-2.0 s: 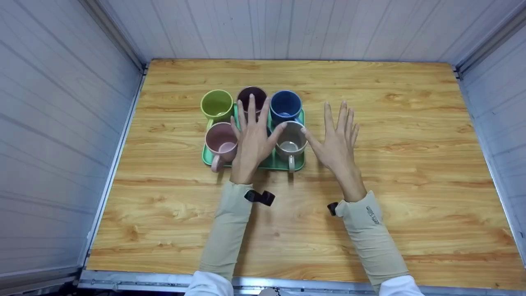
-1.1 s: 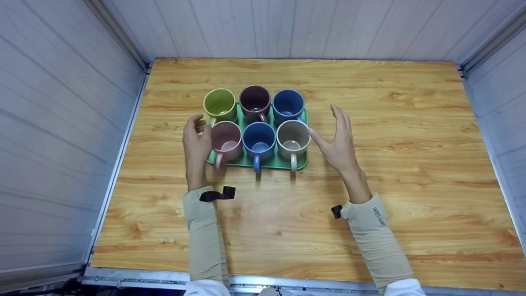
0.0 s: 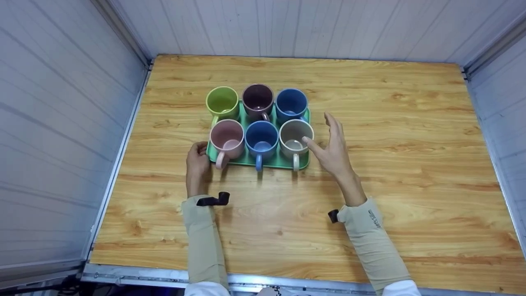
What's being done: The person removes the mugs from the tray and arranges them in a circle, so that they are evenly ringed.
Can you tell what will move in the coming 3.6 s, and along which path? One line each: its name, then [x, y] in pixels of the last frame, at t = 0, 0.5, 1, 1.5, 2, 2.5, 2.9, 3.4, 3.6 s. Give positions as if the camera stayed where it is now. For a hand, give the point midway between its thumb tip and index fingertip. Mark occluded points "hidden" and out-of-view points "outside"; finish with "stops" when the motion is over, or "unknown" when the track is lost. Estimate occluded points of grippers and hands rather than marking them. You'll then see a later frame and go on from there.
beige mug: [296, 139] [296, 139] [296, 139] [296, 139] [295, 139] [295, 138] [296, 138] [304, 133] [309, 133]
right hand: [312, 124] [302, 128] [297, 130] [296, 133] [293, 134] [292, 133] [293, 132] [300, 128] [305, 127]

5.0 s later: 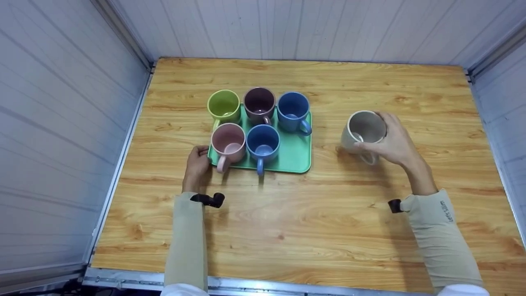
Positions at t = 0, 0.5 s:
beige mug: [363, 132] [381, 129]
right hand: [361, 127] [380, 123]

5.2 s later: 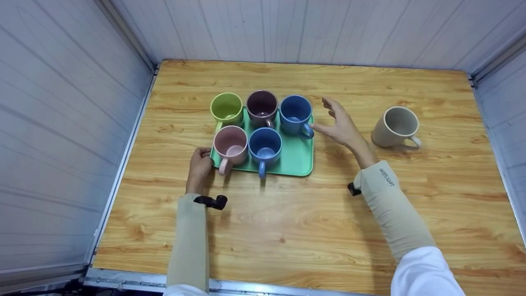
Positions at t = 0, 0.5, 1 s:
right hand: [315, 109] [304, 111] [299, 110]

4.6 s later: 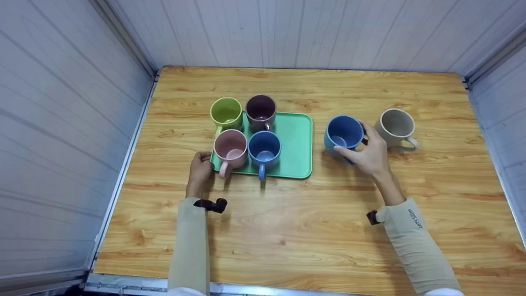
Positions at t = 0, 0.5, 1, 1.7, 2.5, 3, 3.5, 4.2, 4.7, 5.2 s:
blue mug: [344, 136] [364, 143] [376, 149] [386, 154] [397, 159] [405, 160] stops
right hand: [344, 132] [364, 140] [378, 145] [387, 150] [400, 154] [409, 155] [412, 154] [414, 151] [395, 141] [367, 133]

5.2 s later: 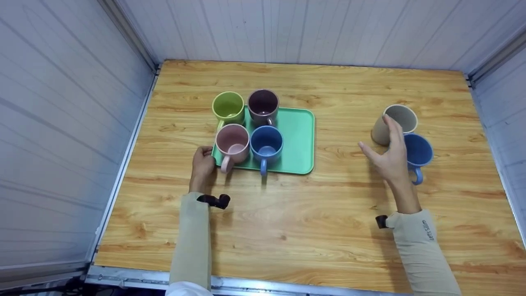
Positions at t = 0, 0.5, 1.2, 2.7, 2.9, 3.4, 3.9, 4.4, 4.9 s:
blue mug: [266, 146] [266, 146] [266, 146] [267, 145] [266, 145] [267, 145] [278, 145] [298, 149] [324, 153]
right hand: [370, 128] [343, 128] [309, 134] [267, 140] [267, 140] [265, 140] [277, 140] [299, 144] [324, 149]

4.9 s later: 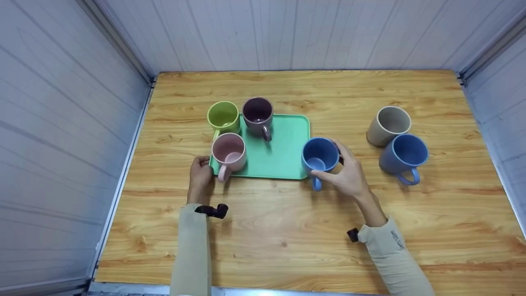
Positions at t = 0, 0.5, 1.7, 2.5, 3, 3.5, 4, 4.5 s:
blue mug: [320, 158] [342, 161] [369, 168] [380, 174] [379, 173] [382, 173] [387, 174] [390, 176]
right hand: [319, 153] [343, 157] [371, 164] [384, 171] [382, 170] [384, 171] [389, 172] [393, 174]

